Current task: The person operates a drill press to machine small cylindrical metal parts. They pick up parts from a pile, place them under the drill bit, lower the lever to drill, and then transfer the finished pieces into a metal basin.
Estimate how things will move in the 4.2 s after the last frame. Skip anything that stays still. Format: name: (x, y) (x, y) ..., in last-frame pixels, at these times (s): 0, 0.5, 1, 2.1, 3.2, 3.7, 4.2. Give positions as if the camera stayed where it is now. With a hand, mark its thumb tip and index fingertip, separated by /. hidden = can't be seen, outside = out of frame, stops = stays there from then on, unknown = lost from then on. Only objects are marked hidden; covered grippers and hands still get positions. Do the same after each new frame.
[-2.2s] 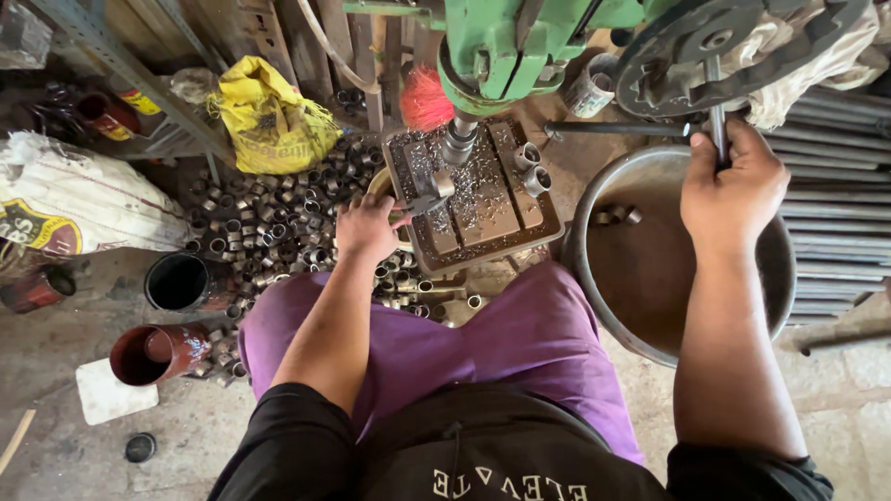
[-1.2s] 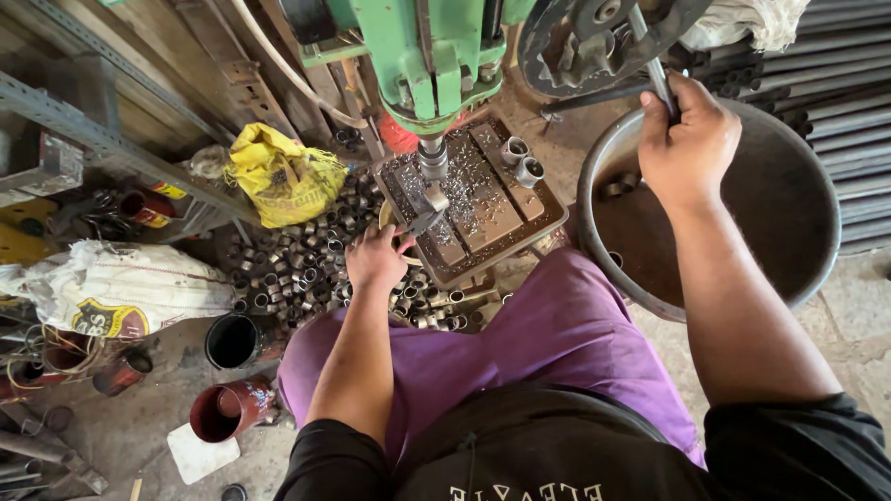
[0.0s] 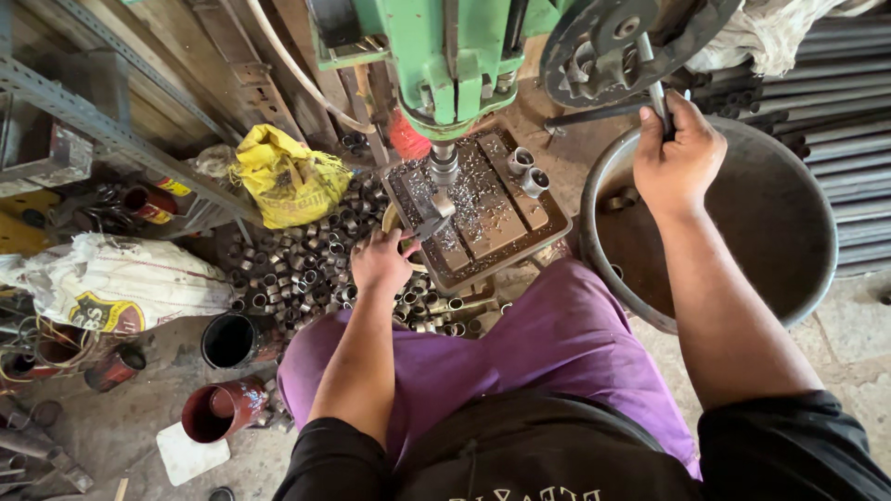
red-handled pliers: (425, 231) (425, 241) (424, 242) (421, 242) (422, 239) (411, 232) (384, 240)
drill press feed wheel with levers: (628, 26) (647, 36) (641, 49) (640, 45) (624, 46) stops
short metal sleeve: (443, 205) (443, 212) (443, 214) (442, 216) (444, 211) (429, 202) (401, 211)
left hand: (417, 243)/(398, 241) (417, 249)/(403, 249) (417, 253)/(400, 248) (415, 254)/(397, 251) (410, 254)/(395, 247) (393, 265)/(386, 248) (368, 270)/(370, 257)
right hand: (650, 112)/(659, 98) (674, 19)/(638, 26) (650, 21)/(635, 26) (676, 116)/(674, 123) (729, 152)/(870, 109) (806, 142)/(890, 123) (609, 289)/(612, 281)

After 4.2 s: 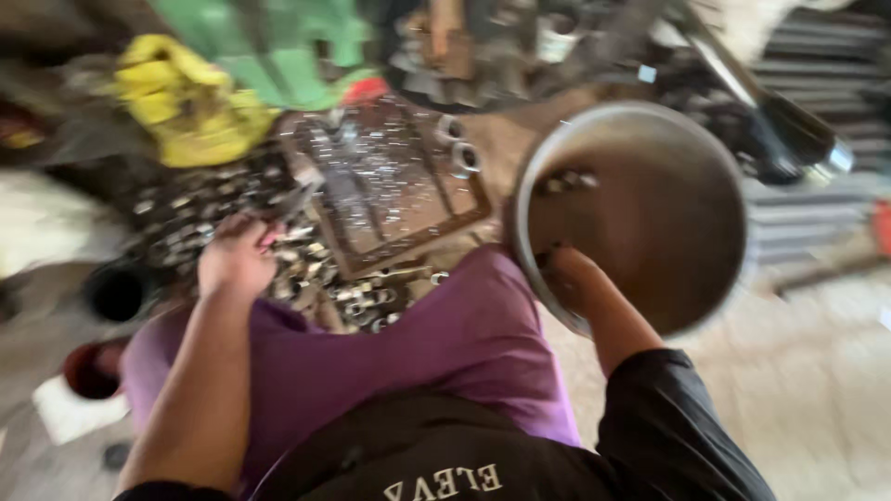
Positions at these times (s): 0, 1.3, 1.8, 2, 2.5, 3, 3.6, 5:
red-handled pliers: (285, 209) (343, 257) (389, 271) (388, 270) (385, 273) (335, 229) (331, 221) (331, 221)
drill press feed wheel with levers: (480, 28) (480, 28) (480, 28) (480, 28) (480, 28) (480, 28) (569, 24) (554, 12)
short metal sleeve: (547, 259) (537, 228) (462, 233) (449, 237) (439, 237) (367, 195) (362, 188) (360, 189)
left hand: (266, 243)/(268, 228) (320, 277)/(327, 267) (365, 290)/(368, 270) (370, 290)/(370, 273) (353, 294)/(351, 281) (321, 246)/(308, 231) (321, 233)/(303, 220) (321, 234)/(303, 222)
right hand: (536, 271)/(540, 262) (564, 230)/(537, 201) (454, 227)/(451, 203) (433, 232)/(437, 210) (425, 231)/(424, 209) (564, 213)/(580, 181) (580, 126)/(576, 130) (566, 120)/(573, 133)

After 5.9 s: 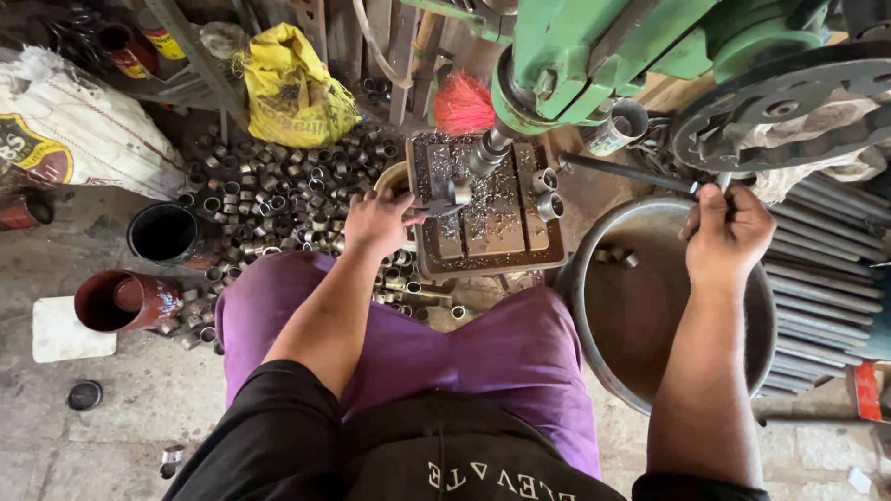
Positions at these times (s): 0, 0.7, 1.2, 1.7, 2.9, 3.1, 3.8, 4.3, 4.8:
red-handled pliers: (434, 209) (435, 209) (434, 210) (431, 208) (431, 207) (431, 206) (432, 209) (439, 210) (402, 213)
drill press feed wheel with levers: (782, 107) (786, 107) (782, 110) (776, 119) (753, 99) (754, 101) (765, 97) (782, 98) (762, 98)
short metal sleeve: (461, 193) (462, 193) (462, 194) (459, 193) (459, 193) (458, 194) (459, 193) (465, 193) (428, 195)
left hand: (420, 216)/(409, 204) (423, 215)/(411, 204) (421, 215)/(410, 198) (418, 216)/(407, 200) (417, 214)/(402, 202) (417, 214)/(402, 202) (421, 218)/(406, 204) (430, 220)/(409, 208) (379, 248)/(391, 238)
right hand: (709, 185)/(700, 203) (704, 180)/(695, 192) (703, 182)/(693, 189) (789, 110)/(756, 95) (736, 199)/(730, 183) (730, 202)/(727, 181) (757, 208)/(787, 193) (874, 219)/(887, 206) (833, 280)/(848, 263)

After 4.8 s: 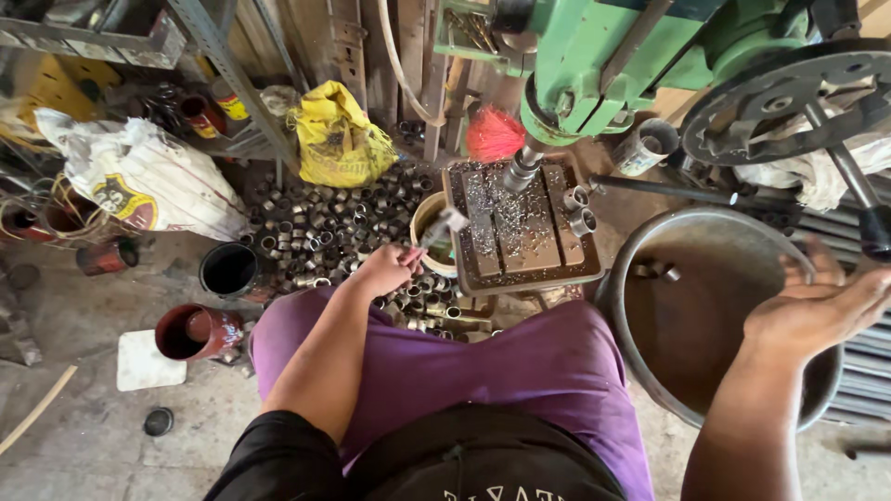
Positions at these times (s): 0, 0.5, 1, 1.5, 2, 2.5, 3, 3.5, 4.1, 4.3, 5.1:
red-handled pliers: (430, 238) (365, 237) (338, 235) (396, 243) (416, 250) (428, 239) (491, 279) (508, 280) (506, 283) (504, 282) (460, 235)
short metal sleeve: (640, 270) (640, 270) (640, 270) (640, 270) (648, 289) (650, 297) (592, 268) (551, 264) (544, 262) (542, 262) (485, 218)
left hand: (409, 272)/(420, 262) (359, 263)/(361, 234) (355, 257)/(334, 241) (397, 263)/(383, 249) (412, 284)/(403, 257) (411, 271)/(411, 247) (449, 282)/(460, 277) (476, 291)/(477, 280) (474, 292)/(473, 287) (465, 295)/(473, 287) (446, 246)/(433, 237)
right hand: (876, 288)/outside (790, 275)/(818, 261) (725, 281)/(736, 273) (703, 297)/(701, 299) (695, 278)/(683, 279) (723, 287)/(701, 277) (625, 264)/(608, 269) (560, 267)/(554, 270) (548, 281)/(554, 250) (546, 281)/(550, 254) (795, 260)/(821, 234)

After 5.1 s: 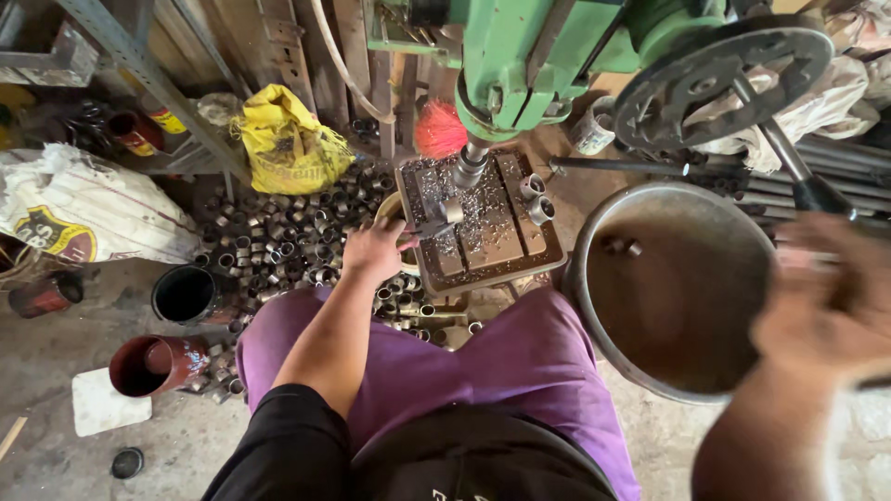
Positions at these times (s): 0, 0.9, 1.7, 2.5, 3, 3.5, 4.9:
drill press feed wheel with levers: (703, 85) (695, 89) (676, 79) (674, 79) (684, 82) (705, 82) (692, 89)
right hand: (752, 220)/(773, 192) (709, 188)/(705, 187) (665, 157)/(680, 192) (660, 151)/(671, 182) (657, 151)/(666, 179) (661, 153)/(665, 177) (698, 163)/(693, 139)

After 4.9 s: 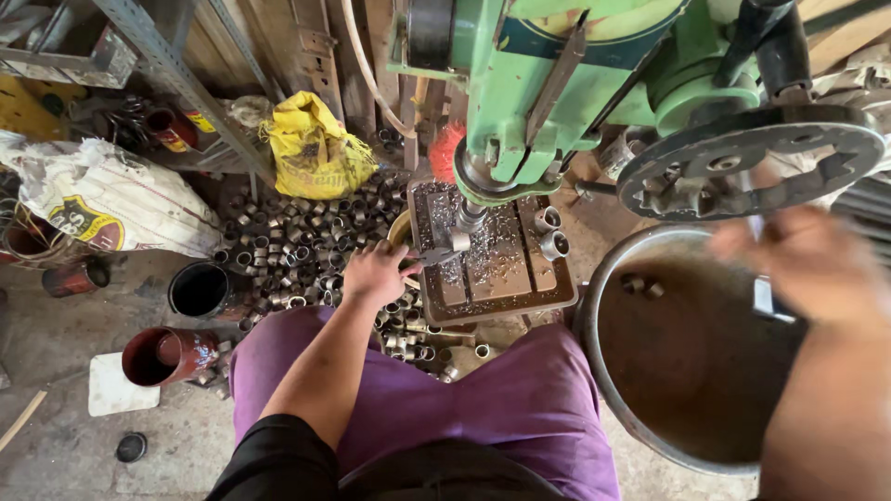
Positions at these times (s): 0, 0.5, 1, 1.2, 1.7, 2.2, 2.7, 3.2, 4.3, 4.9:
red-handled pliers: (433, 257) (434, 255) (434, 261) (430, 257) (419, 252) (352, 249) (367, 269) (372, 267) (477, 318) (478, 321)
drill press feed wheel with levers: (723, 163) (724, 163) (715, 161) (689, 191) stops
short metal sleeve: (654, 289) (654, 289) (654, 289) (654, 289) (654, 289) (671, 299) (685, 307) (697, 297) (530, 300) (517, 304)
left hand: (410, 269)/(403, 253) (411, 267)/(403, 251) (418, 268)/(402, 256) (417, 267)/(400, 256) (384, 270)/(389, 250) (344, 284)/(339, 261) (364, 302)/(356, 276) (363, 294)/(363, 275) (436, 340)/(454, 327) (437, 341)/(454, 331)
right hand: (725, 233)/(722, 206) (720, 250)/(716, 235) (699, 238)/(722, 223) (789, 306)/outside (874, 347)/outside (716, 329)/(711, 330) (708, 298)/(687, 302) (705, 304)/(709, 294) (535, 318)/(541, 288) (518, 332)/(521, 295)

